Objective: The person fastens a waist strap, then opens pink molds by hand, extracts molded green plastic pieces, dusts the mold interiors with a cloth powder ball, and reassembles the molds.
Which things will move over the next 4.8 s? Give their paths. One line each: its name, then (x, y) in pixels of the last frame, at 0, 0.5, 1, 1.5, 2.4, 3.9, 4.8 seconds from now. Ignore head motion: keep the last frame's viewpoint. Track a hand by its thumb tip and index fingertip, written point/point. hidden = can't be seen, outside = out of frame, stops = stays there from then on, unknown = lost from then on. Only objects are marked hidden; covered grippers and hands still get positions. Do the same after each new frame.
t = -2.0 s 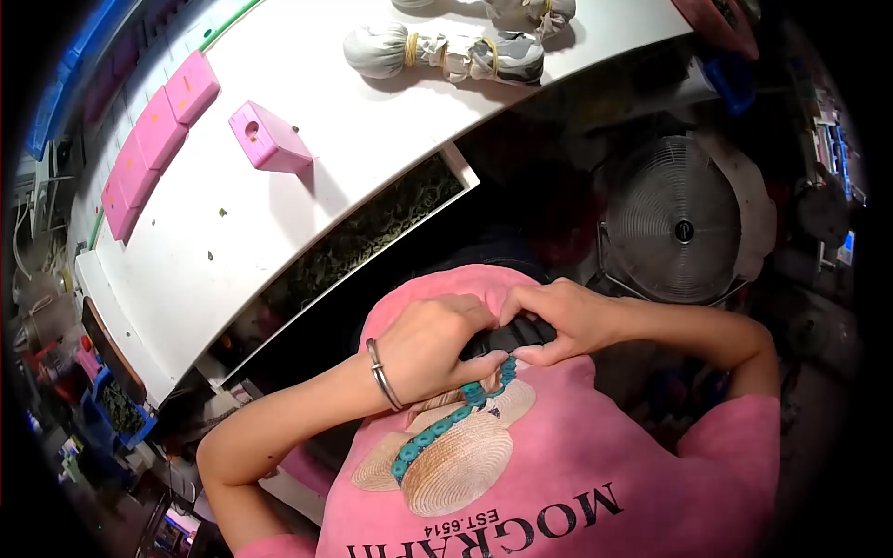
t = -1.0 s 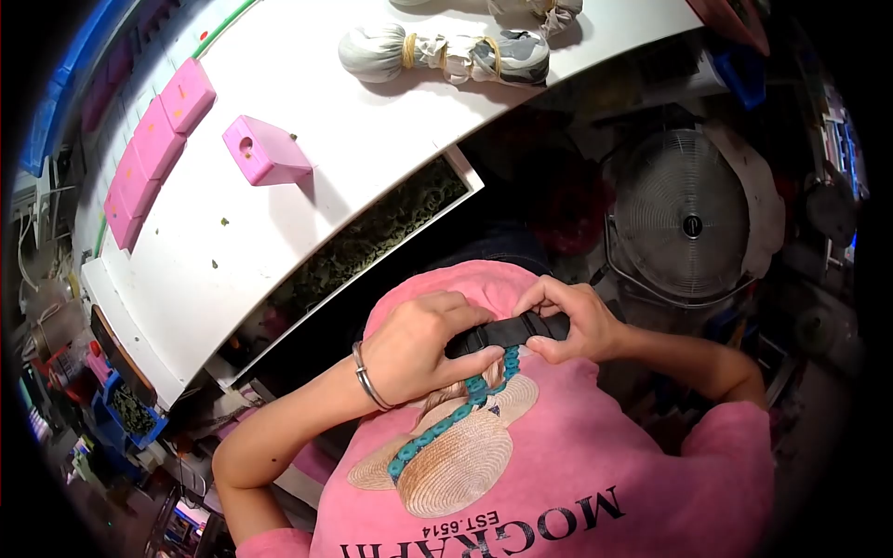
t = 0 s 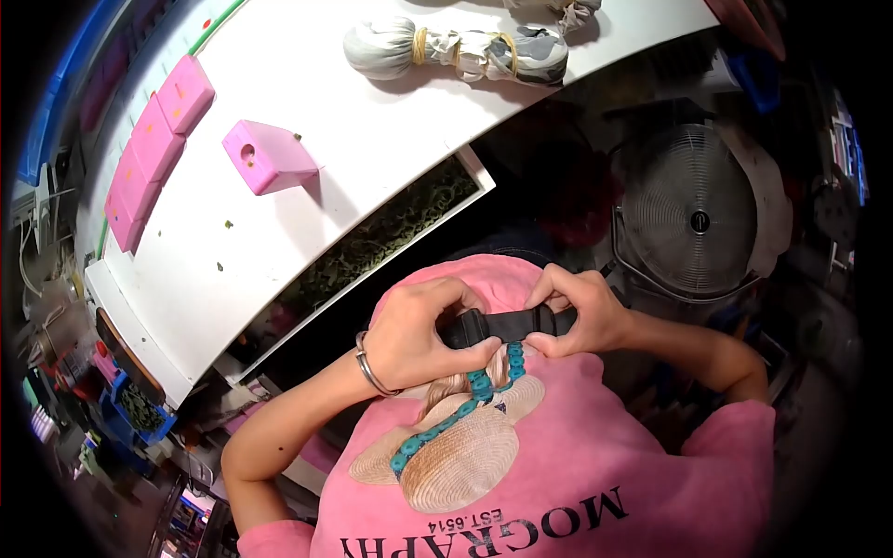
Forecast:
pink mold with purple interior: (271, 158) (271, 158) (271, 158) (271, 158) (271, 158) (259, 140) (263, 146)
left hand: (486, 345)/(470, 318) (563, 348)/(550, 301) (575, 334)/(560, 305) (543, 351)/(537, 327) (413, 292)/(419, 261) (279, 180)/(213, 137) (271, 153)/(227, 128)
right hand: (532, 342)/(533, 303) (554, 303)/(577, 329) (567, 301)/(593, 322) (592, 319)/(620, 335) (514, 233)/(520, 225) (246, 192)/(278, 132) (274, 140)/(252, 133)

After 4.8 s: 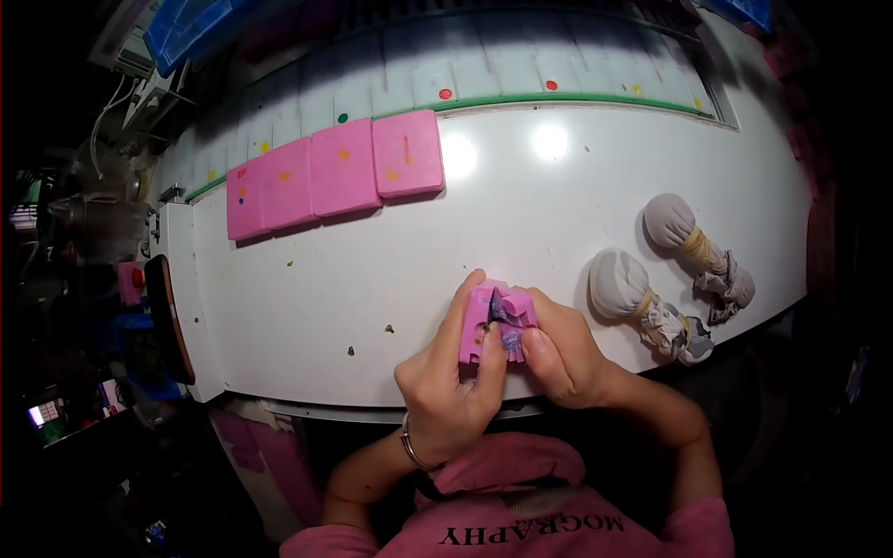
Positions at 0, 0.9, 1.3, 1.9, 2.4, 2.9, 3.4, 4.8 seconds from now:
pink mold with purple interior: (498, 325) (490, 372) (427, 378) (490, 419) (496, 425) (500, 414) (486, 399) (500, 404)
green looped plastic piece: hidden hidden (417, 334) (496, 406) (506, 442) (516, 433) (505, 414) (524, 430)
left hand: (495, 327)/(468, 274) (470, 398)/(486, 287) (322, 330)/(466, 280) (401, 431)/(506, 268) (423, 477)/(522, 284) (462, 464)/(541, 349) (449, 421)/(524, 340) (504, 443)/(536, 362)
right hand: (521, 340)/(491, 300) (532, 410)/(503, 376) (525, 428)/(543, 435) (518, 356)/(506, 361) (525, 344)/(476, 382) (533, 339)/(492, 340) (541, 395)/(543, 383) (542, 414)/(550, 409)

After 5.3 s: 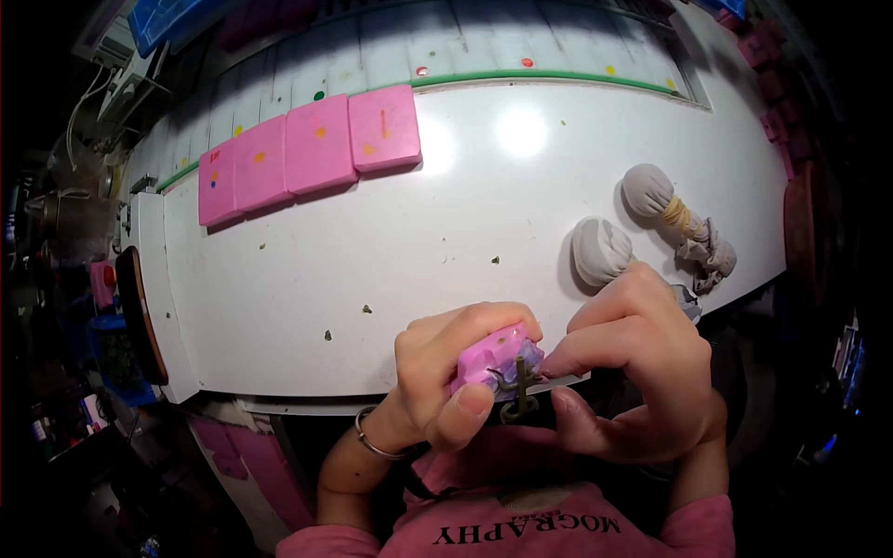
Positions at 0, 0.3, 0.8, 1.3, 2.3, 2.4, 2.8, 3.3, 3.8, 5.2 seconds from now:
pink mold with purple interior: (495, 363) (500, 356) (510, 351) (512, 352) (494, 342) (488, 343) (447, 344) (434, 343) (434, 339) (434, 326)
green looped plastic piece: (520, 388) (523, 379) (538, 362) (548, 364) (535, 356) (535, 355) (493, 355) (484, 350) (478, 345) (475, 325)
left hand: (495, 386)/(523, 325) (487, 361)/(519, 316) (511, 369)/(519, 314) (524, 368)/(520, 306) (506, 362)/(503, 299) (505, 365)/(500, 295) (453, 416)/(452, 289) (439, 464)/(430, 283) (452, 448)/(425, 279) (435, 397)/(403, 248)
right hand: (549, 387)/(554, 367) (541, 401)/(550, 381) (520, 393)/(536, 386) (548, 397)/(548, 404) (530, 388)/(521, 389) (534, 388)/(525, 387) (495, 401)/(502, 400) (489, 387)/(485, 373) (477, 380)/(478, 368) (478, 363)/(496, 356)

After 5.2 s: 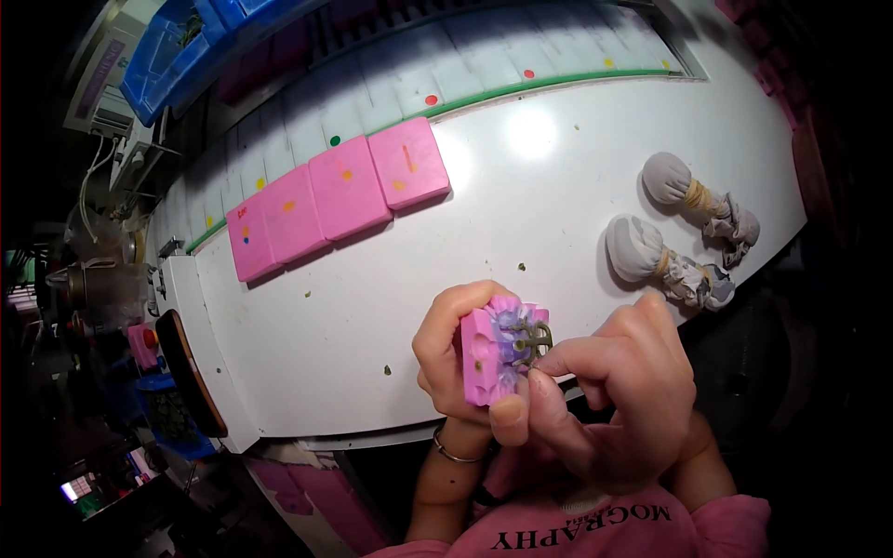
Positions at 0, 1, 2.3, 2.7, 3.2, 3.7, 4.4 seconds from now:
pink mold with purple interior: (498, 352) (518, 356) (513, 358) (560, 324) (550, 322) (559, 324) (523, 298)
green looped plastic piece: (533, 343) (509, 268) stops
white cloth powder ball: (666, 264) (717, 261) (697, 278) (674, 294) stops
gray cloth powder ball: (700, 202) (700, 202) (700, 202) (683, 190) (654, 230) (630, 264) (615, 299)
left hand: (512, 417)/(454, 281) (469, 351)/(514, 287) (434, 296)/(509, 267) (480, 232)/(566, 237) (468, 236)/(564, 255) (496, 233)/(578, 252) (434, 248)/(484, 182)
right hand: (542, 378)/(558, 370) (696, 304)/(677, 233) (655, 302)/(616, 251) (711, 223)/(678, 163) (654, 303)/(627, 249) (638, 322)/(600, 278) (638, 353)/(574, 330)

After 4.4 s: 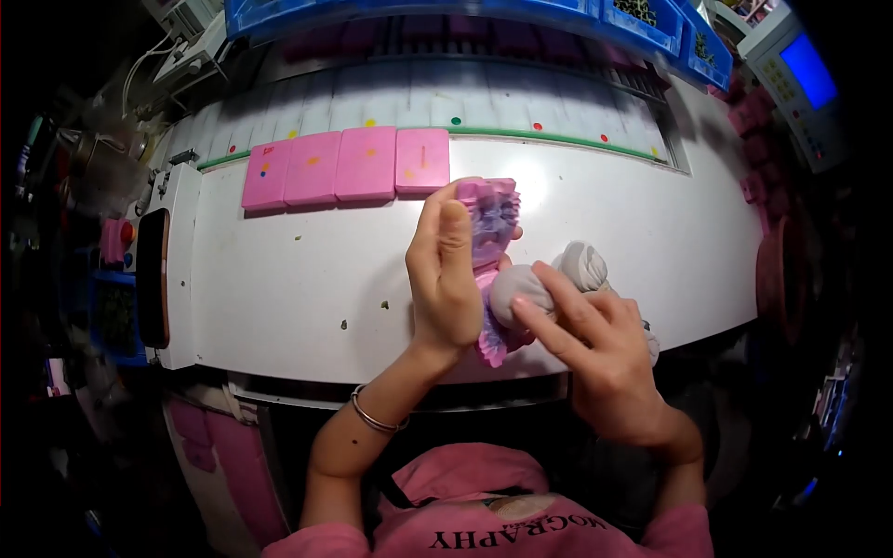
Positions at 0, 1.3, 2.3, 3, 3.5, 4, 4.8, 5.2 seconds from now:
pink mold with purple interior: (490, 265) (469, 278) (205, 101) hidden hidden hidden hidden hidden
green looped plastic piece: (478, 264) (478, 264) (478, 264) (478, 264) (472, 271) (483, 283) (492, 315) (552, 284)
gray cloth powder ball: (558, 314) (637, 267) stops
left hand: (445, 198)/(483, 182) (498, 306)/(476, 196) (216, 103)/(196, 110) (443, 308)/(434, 283) (455, 290)/(453, 284) (463, 303)/(463, 296) (371, 295)/(340, 262) (527, 330)/(512, 252)
right hand: (570, 350)/(522, 305) (485, 300)/(487, 248) (524, 266)/(514, 253) (497, 300)/(491, 283) (509, 278)/(504, 265) (511, 281)/(500, 256) (524, 310)/(527, 300) (568, 289)/(574, 274)

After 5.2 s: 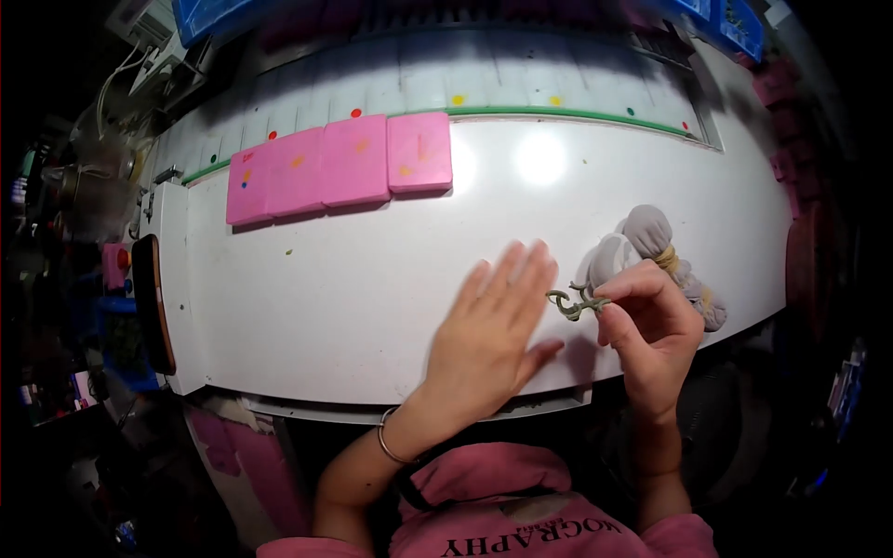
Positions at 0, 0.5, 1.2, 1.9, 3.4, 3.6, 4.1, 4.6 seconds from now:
green looped plastic piece: (578, 303) (642, 323) (768, 31) hidden hidden hidden hidden hidden
pink mold with yellow interior: (420, 152) (420, 152) (420, 152) (420, 151) (498, 363) (495, 371) (500, 380) (504, 420)
green plastic piece with buds: hidden hidden hidden hidden (502, 325) (498, 361) (512, 378) (508, 335)
left hand: (548, 344)/(530, 257) (518, 443)/(538, 405) (494, 438)/(531, 425) (510, 396)/(509, 391) (450, 286)/(534, 303) (443, 296)/(525, 318) (455, 301)/(531, 346) (515, 378)/(523, 331)
right hand: (597, 310)/(604, 292) (642, 334)/(662, 313) (783, 48)/(783, 51) (447, 190)/(426, 114) (547, 378)/(555, 333) (523, 348)/(516, 308) (533, 379)/(540, 370) (551, 340)/(519, 317)

